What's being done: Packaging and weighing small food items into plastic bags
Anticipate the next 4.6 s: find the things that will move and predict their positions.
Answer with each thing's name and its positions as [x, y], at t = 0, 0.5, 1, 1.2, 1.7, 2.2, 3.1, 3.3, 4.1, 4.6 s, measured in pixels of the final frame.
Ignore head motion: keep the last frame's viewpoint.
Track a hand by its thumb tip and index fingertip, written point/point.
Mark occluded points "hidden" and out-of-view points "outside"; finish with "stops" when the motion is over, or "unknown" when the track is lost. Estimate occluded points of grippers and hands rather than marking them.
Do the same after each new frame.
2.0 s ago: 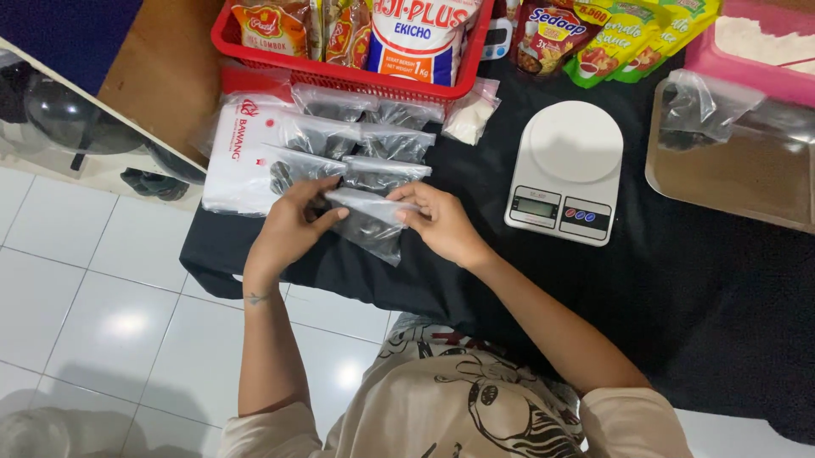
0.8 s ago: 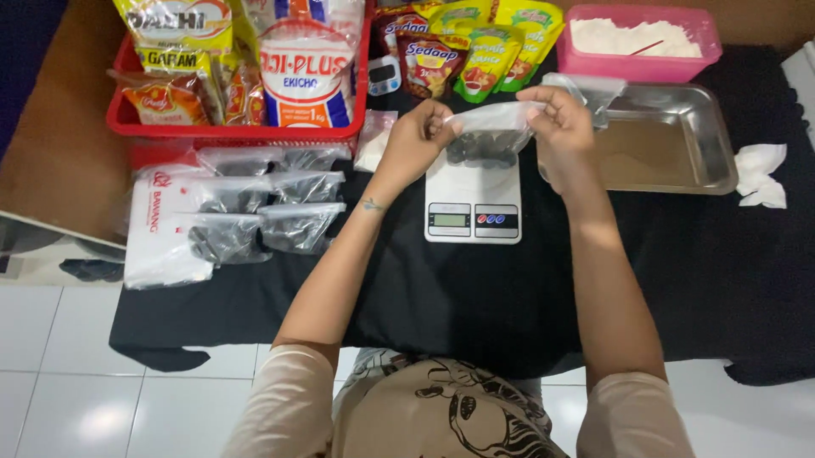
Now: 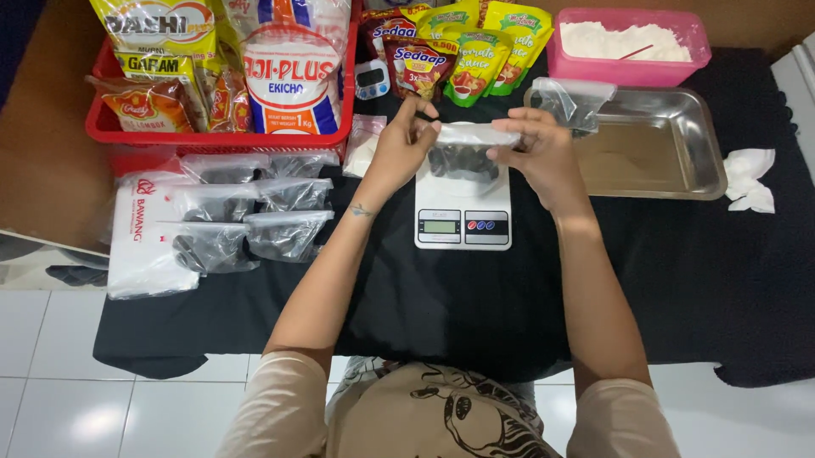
clear plastic bag of dark balls: [465, 153] [464, 158] [464, 165] [471, 162] [559, 131] [584, 130] [565, 132] stops
left hand: [433, 127]/[435, 116] [438, 150]/[444, 134] [432, 142]/[435, 135] [440, 136]/[439, 131] [530, 98]/[528, 95] [566, 102]/[560, 99] [544, 101]/[536, 103] [548, 97]/[535, 99] [503, 89]/[503, 93] [437, 133]/[444, 139]
right hand: [487, 155]/[500, 124] [494, 147]/[494, 138] [509, 142]/[500, 135] [517, 140]/[501, 133] [605, 111]/[602, 101] [628, 113]/[634, 94] [608, 116]/[612, 98] [605, 112]/[611, 93] [662, 124]/[663, 116] [575, 167]/[579, 159]

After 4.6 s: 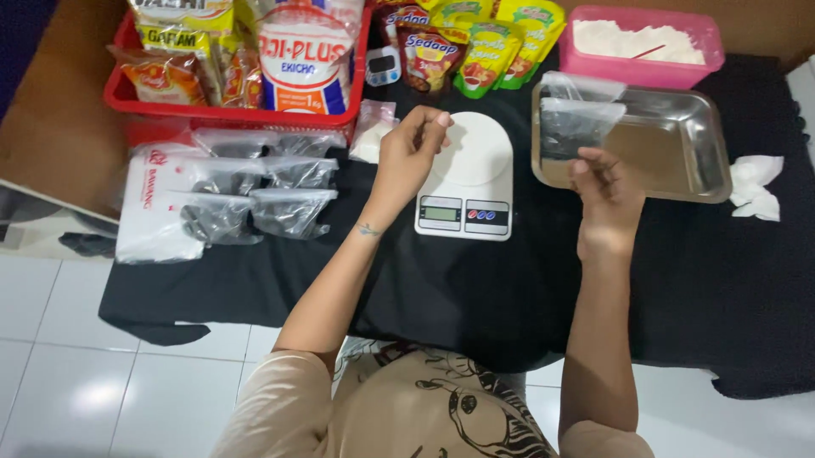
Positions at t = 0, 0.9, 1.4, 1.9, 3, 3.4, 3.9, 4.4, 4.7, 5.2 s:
clear plastic bag of dark balls: [290, 212] [290, 212] [296, 215] [303, 221] [411, 154] [457, 154] [540, 140] [588, 140] [580, 149] [574, 157]
left hand: [443, 117]/[449, 124] [230, 186]/[241, 178] [256, 212]/[262, 199] [273, 213]/[270, 204] [377, 133]/[376, 139] [421, 129]/[422, 134] [509, 110]/[501, 118] [565, 111]/[550, 119] [562, 124]/[544, 135] [554, 133]/[539, 140]
right hand: [580, 161]/[584, 153] [361, 190]/[359, 176] [318, 208]/[321, 196] [329, 204]/[326, 201] [458, 121]/[447, 129] [493, 128]/[502, 124] [593, 114]/[592, 131] [642, 121]/[644, 132] [625, 128]/[625, 139] [609, 136]/[610, 142]

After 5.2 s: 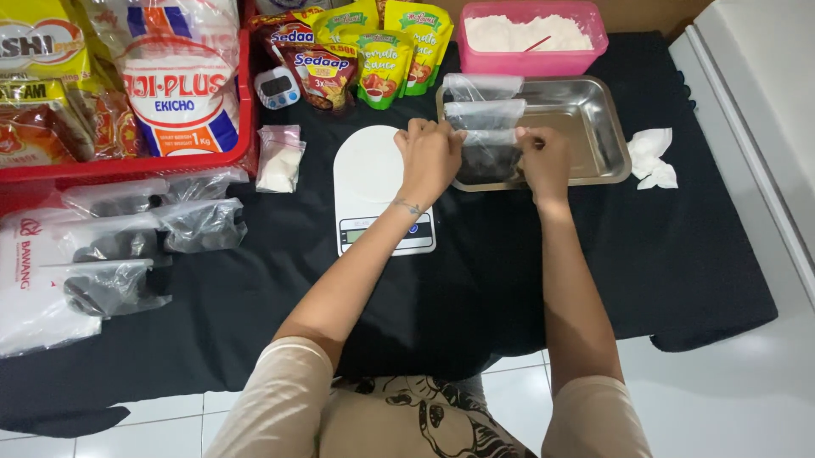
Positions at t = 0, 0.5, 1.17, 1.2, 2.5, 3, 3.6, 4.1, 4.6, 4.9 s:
left hand: [463, 134]/[452, 143] [461, 134]/[447, 137] [406, 115]/[403, 110] [399, 116]/[398, 112] [276, 201]/[288, 218] [251, 197]/[267, 211] [3, 260]/outside [38, 271]/[33, 248] [64, 273]/[60, 255] [50, 268]/[61, 264]
right hand: [518, 129]/[520, 134] [528, 129]/[520, 131] [590, 132]/[581, 127] [591, 136]/[580, 130] [487, 204]/[477, 204] [483, 189]/[470, 198] [248, 214]/[245, 207] [173, 239]/[177, 225] [135, 278]/[141, 252] [150, 266]/[154, 261]

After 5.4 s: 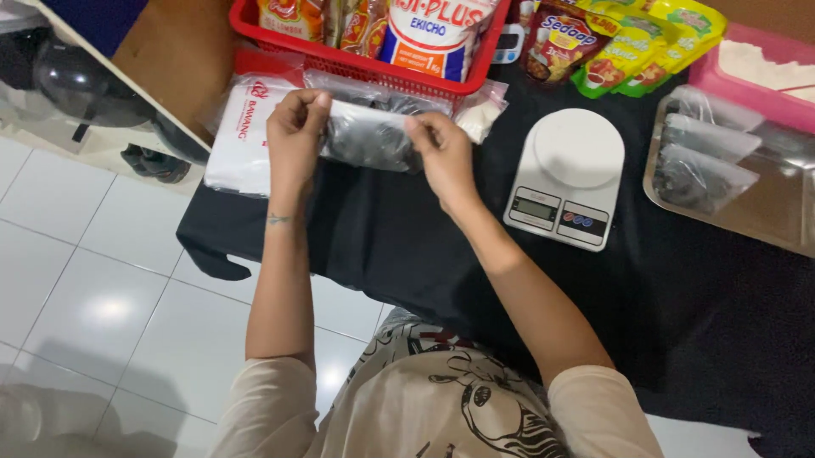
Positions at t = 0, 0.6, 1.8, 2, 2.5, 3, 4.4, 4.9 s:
clear plastic bag of dark balls: [369, 136] [550, 123] [811, 145] [798, 144] [773, 148] [782, 148] [798, 149] [798, 149]
left hand: [325, 95]/[328, 95] [520, 74]/[513, 83] outside/[799, 109] [781, 98]/[792, 106] [766, 108]/[756, 107] [796, 83]/[779, 93] [475, 83]/[484, 76] [369, 143]/[380, 118]
right hand: [412, 121]/[409, 121] [614, 111]/[603, 121] outside outside outside outside [587, 127]/[569, 127] [438, 139]/[447, 127]

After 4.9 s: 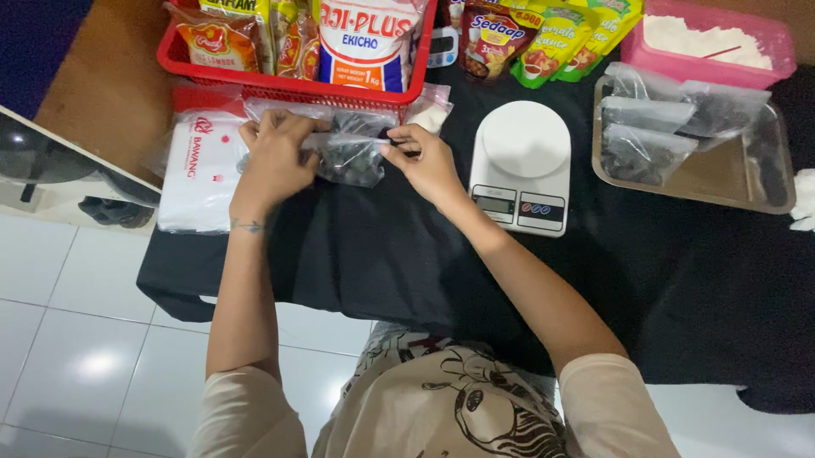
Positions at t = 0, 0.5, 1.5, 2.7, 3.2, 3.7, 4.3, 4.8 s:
clear plastic bag of dark balls: [352, 160] [354, 160] [426, 129] [731, 120] [764, 123] [741, 126] [719, 139] [726, 139]
left hand: [315, 160]/[321, 134] [319, 161]/[331, 137] [388, 106]/[394, 110] [693, 86]/[687, 91] [735, 93]/[730, 95] [705, 100]/[712, 97] [696, 100]/[693, 102] [701, 99]/[713, 91]
right hand: [381, 146]/[389, 134] [368, 155]/[371, 143] [474, 97]/[468, 108] [811, 97]/[805, 104] outside [805, 104]/[798, 110] [761, 119]/[752, 128] [775, 121]/[760, 121]

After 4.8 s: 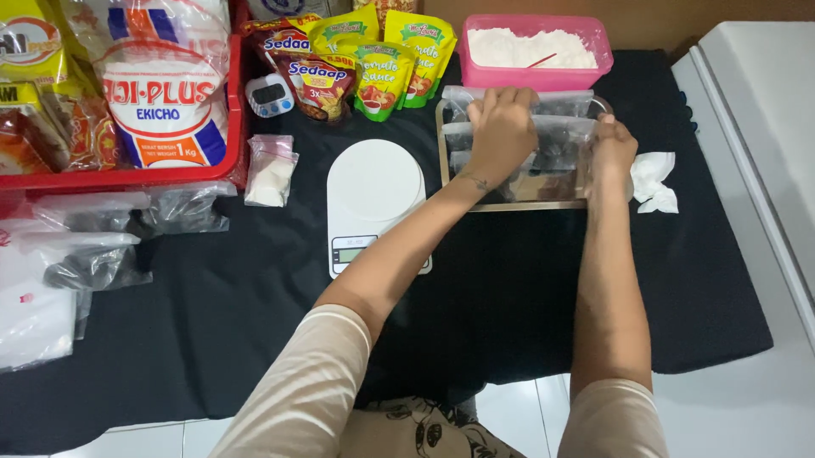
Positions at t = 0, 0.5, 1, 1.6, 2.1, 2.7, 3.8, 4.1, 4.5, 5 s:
clear plastic bag of dark balls: [93, 261] [93, 261] [93, 261] [93, 261] [93, 261] [93, 261] [107, 267] [147, 237] [209, 210] [358, 176]
left hand: [526, 115]/[533, 107] [457, 104]/[479, 87] [376, 129]/[383, 116] [242, 202]/[250, 197] [40, 230]/[46, 221] [47, 270]/[33, 240] [53, 262]/[49, 247] [94, 227]/[83, 214] [161, 190]/[151, 181] [321, 149]/[317, 145]
right hand: [604, 117]/[594, 117] [616, 117]/[608, 114] [602, 142]/[589, 139] [472, 171]/[461, 165] [288, 188]/[292, 202] [119, 274]/[121, 237] [147, 233]/[150, 233] [190, 201]/[199, 208] [261, 172]/[260, 179] [414, 145]/[407, 152]

